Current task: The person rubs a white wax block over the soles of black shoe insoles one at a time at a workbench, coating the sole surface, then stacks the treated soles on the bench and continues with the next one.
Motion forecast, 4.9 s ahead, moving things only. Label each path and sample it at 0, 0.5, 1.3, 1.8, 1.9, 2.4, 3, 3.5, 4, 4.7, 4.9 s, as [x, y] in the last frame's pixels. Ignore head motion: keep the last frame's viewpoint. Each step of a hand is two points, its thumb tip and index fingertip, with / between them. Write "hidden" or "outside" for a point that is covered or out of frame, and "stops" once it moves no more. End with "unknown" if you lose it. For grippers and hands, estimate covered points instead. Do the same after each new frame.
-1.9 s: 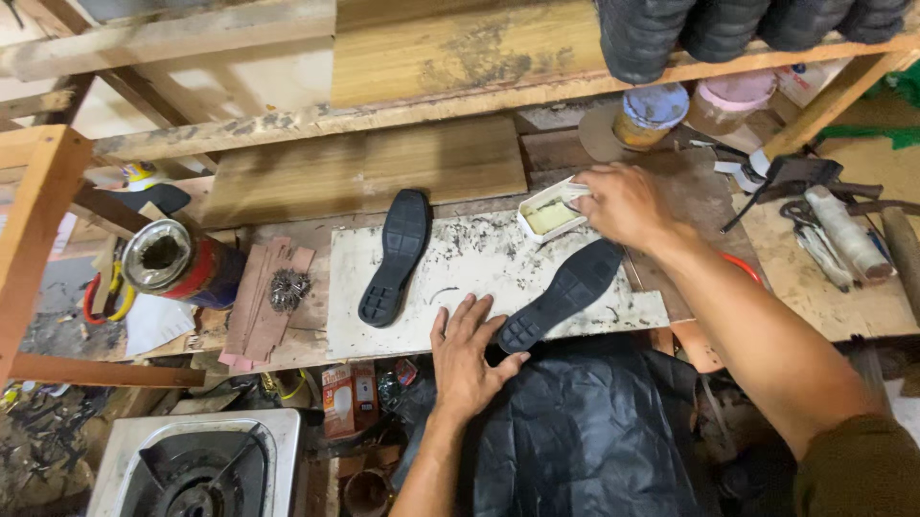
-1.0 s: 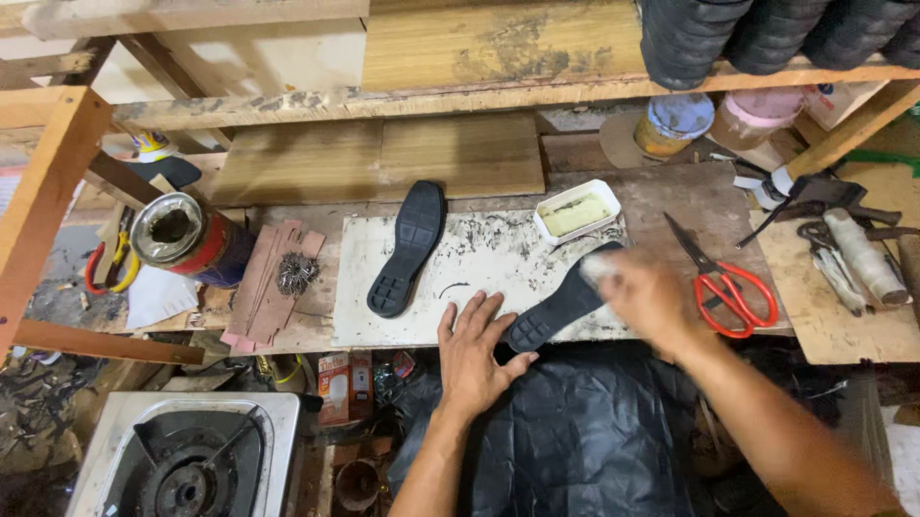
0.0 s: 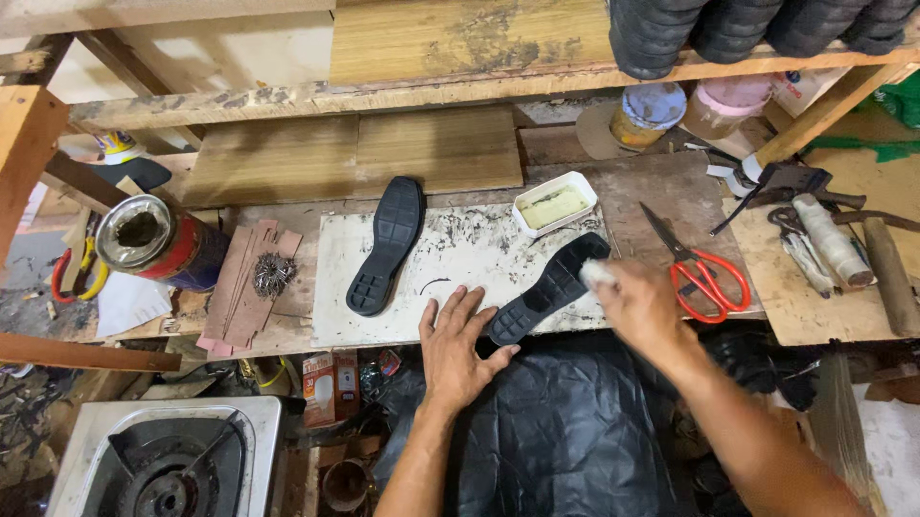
white wax block applicator: [597, 273] [548, 323] [461, 358] [517, 337] [516, 345] [542, 295] [665, 198] [679, 335] [762, 342] outside outside
black shoe sole: [551, 289] [554, 298] [529, 299] [542, 289] [548, 286] [571, 264] [600, 272] [633, 297] [708, 318] outside outside
left hand: [514, 353]/[493, 310] [507, 367]/[491, 320] [466, 376]/[432, 307] [489, 365]/[467, 309] [495, 360]/[475, 310] [527, 343]/[498, 299] [555, 344]/[526, 304] [601, 370]/[566, 329] [738, 438]/[679, 371] outside/[864, 464] outside/[883, 464]
right hand: [599, 285]/[597, 267] [553, 329]/[551, 312] [482, 366]/[454, 352] [537, 352]/[513, 334] [524, 348]/[515, 326] [547, 304]/[544, 283] [665, 204]/[663, 194] [681, 335]/[696, 286] [753, 402]/[778, 338] outside outside

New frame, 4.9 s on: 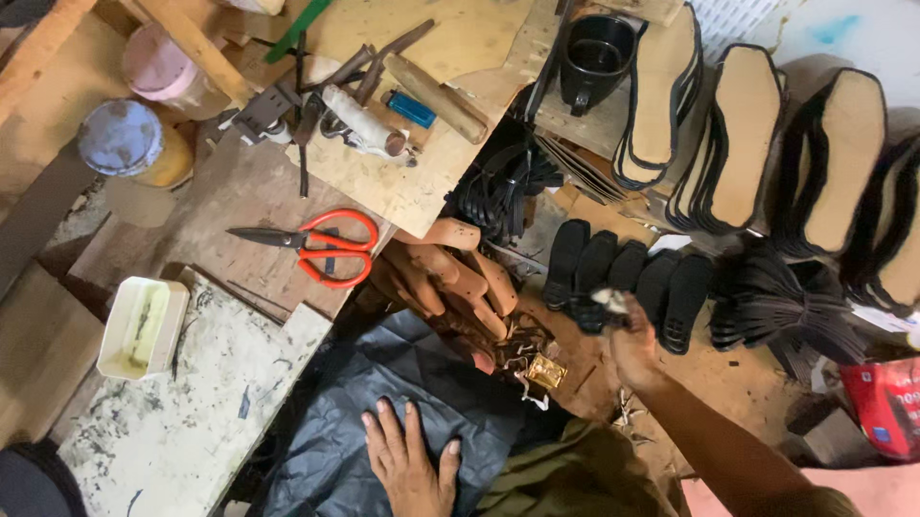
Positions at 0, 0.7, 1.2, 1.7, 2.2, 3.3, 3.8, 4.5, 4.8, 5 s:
white wax block applicator: [612, 302] [606, 274] [581, 328] [492, 321] [341, 316] [87, 380] [112, 428] outside outside outside
black shoe sole: [589, 294] [598, 267] stops
black shoe sole: [32, 485] [32, 485] [32, 485] [97, 464] [195, 379] [288, 322] [287, 307] [283, 280] stops
left hand: [456, 440]/[407, 405] [478, 398]/[432, 367] [226, 506]/[158, 506] outside outside outside outside outside outside outside
right hand: [606, 328]/[624, 287] [628, 256]/[616, 244] [563, 337]/[575, 325] [454, 311]/[461, 296] [339, 311]/[333, 291] [106, 379]/[75, 370] [125, 426]/[96, 417] outside outside outside

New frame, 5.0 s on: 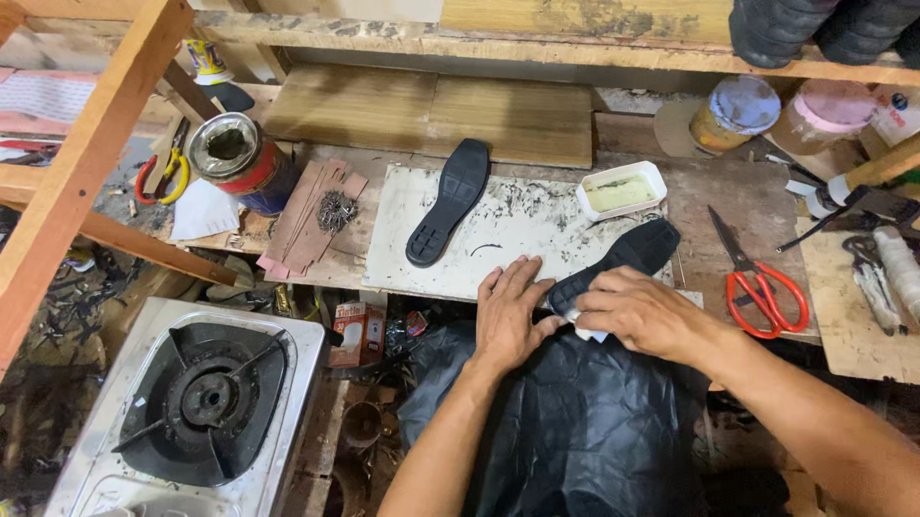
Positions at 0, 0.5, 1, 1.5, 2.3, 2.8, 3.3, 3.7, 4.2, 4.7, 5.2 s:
white wax block applicator: [586, 325] [601, 295] [633, 238] [683, 199] [709, 302] [699, 339] [784, 451] outside outside outside outside
black shoe sole: [618, 264] [625, 262] [617, 261] [630, 256] [645, 268] [659, 311] [746, 415] outside outside outside hidden
left hand: [559, 325]/[550, 281] [574, 326]/[555, 277] [576, 317]/[557, 275] [582, 316]/[563, 275] [600, 328]/[577, 283] [648, 407]/[617, 347] [686, 513]/[688, 439] outside/[722, 469] outside/[747, 480] outside/[742, 478] [606, 335]/[598, 296]
right hand: [613, 331]/[582, 323] [608, 295]/[609, 279] [631, 240]/[634, 225] [684, 207]/[689, 193] [700, 308]/[725, 274] [674, 387]/[720, 343] [758, 499]/[811, 451] outside outside outside outside

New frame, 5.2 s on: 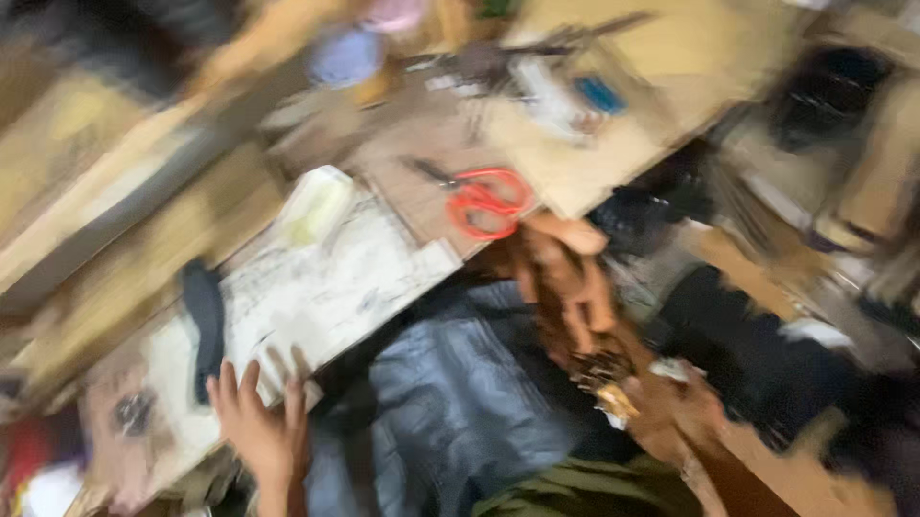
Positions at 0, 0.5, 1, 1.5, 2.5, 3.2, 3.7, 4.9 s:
white wax block applicator: [670, 371] [596, 295] [380, 253] [268, 229] [267, 278] [203, 361] [225, 350] [231, 322]
black shoe sole: [206, 327] [194, 318] [341, 276] [338, 275] [334, 267] [321, 254] [312, 262] [305, 256]
left hand: [296, 380]/[256, 363] [145, 390]/[110, 387] [268, 367]/[240, 349] [266, 367]/[235, 339] [272, 358]/[237, 330] [264, 368]/[194, 334] [263, 367]/[226, 340] [268, 357]/[230, 336]
right hand: [664, 366]/[678, 344] [595, 301]/[609, 283] [376, 264]/[383, 226] [272, 238]/[264, 227] [276, 281]/[263, 271] [218, 360]/[197, 356] [243, 351]/[219, 352] [228, 322]/[221, 305]

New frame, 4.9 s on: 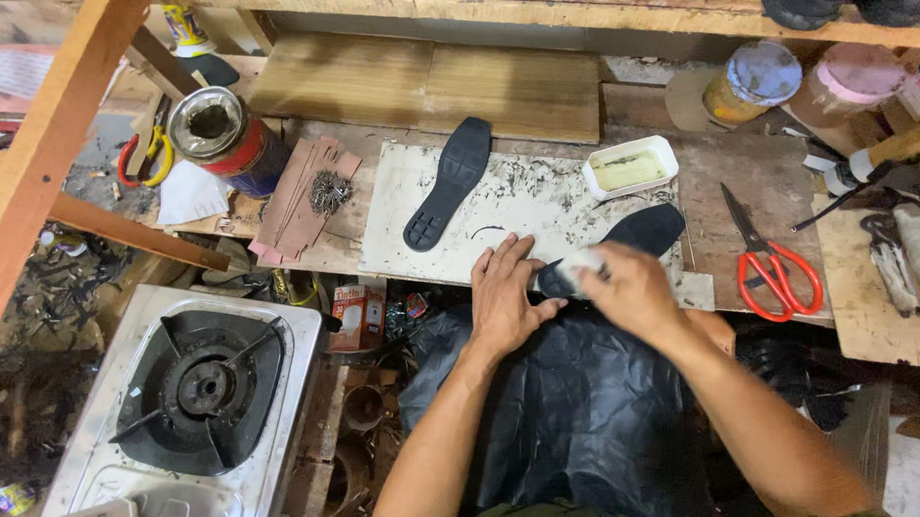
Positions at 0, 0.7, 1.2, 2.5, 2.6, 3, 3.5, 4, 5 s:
white wax block applicator: [581, 267] [682, 194] [682, 227] [761, 430] [790, 488] outside outside outside [794, 457]
black shoe sole: [618, 247] [612, 255] [616, 252] [708, 392] [742, 436] outside outside outside hidden
black shoe sole: [450, 184] [450, 184] [450, 184] [450, 184] [450, 184] [450, 184] hidden hidden [547, 227]
left hand: [561, 309]/[540, 265] [560, 308]/[541, 269] [566, 309]/[546, 270] [674, 486]/[667, 425] outside/[685, 475] outside/[674, 471] outside/[688, 477] outside/[680, 473] [574, 268]/[564, 242]
right hand: [583, 267]/[583, 248] [674, 197]/[682, 185] [683, 236]/[687, 223] [729, 474]/[783, 423] outside/[822, 489] outside outside outside [790, 463]/[805, 450]

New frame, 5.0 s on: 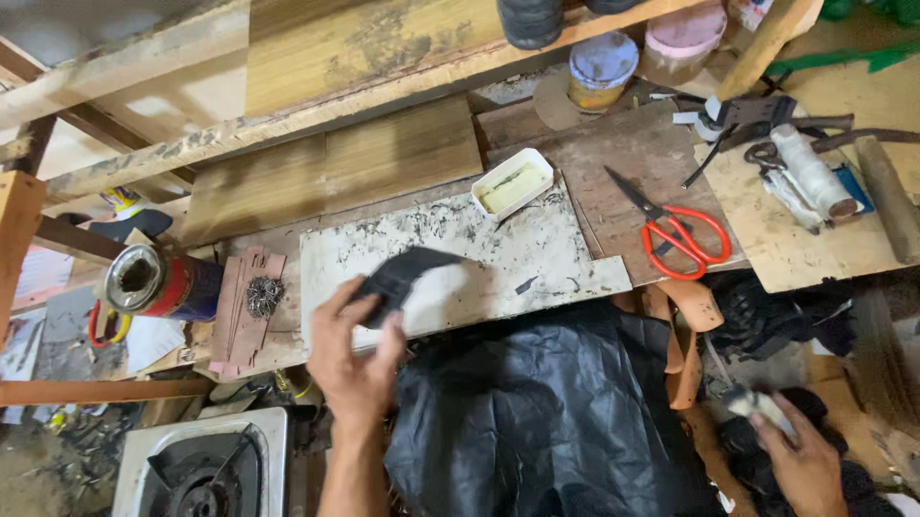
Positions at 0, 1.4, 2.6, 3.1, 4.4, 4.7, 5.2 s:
white wax block applicator: [762, 409] [506, 163] [544, 205] [518, 215] [495, 259] [446, 305] [471, 309]
black shoe sole: [398, 280] [510, 260] [506, 262] [501, 267] [512, 262] stops
left hand: [395, 321]/[371, 303] [472, 329]/[448, 291] [473, 323]/[446, 286] [475, 325]/[450, 289] [477, 331]/[448, 288] [473, 330]/[428, 277] [470, 332]/[430, 278]
right hand: [756, 418]/[773, 399] [512, 169]/[505, 152] [548, 212]/[542, 196] [530, 220]/[522, 199] [503, 267]/[498, 250] [464, 312]/[442, 299] [490, 315]/[471, 301]

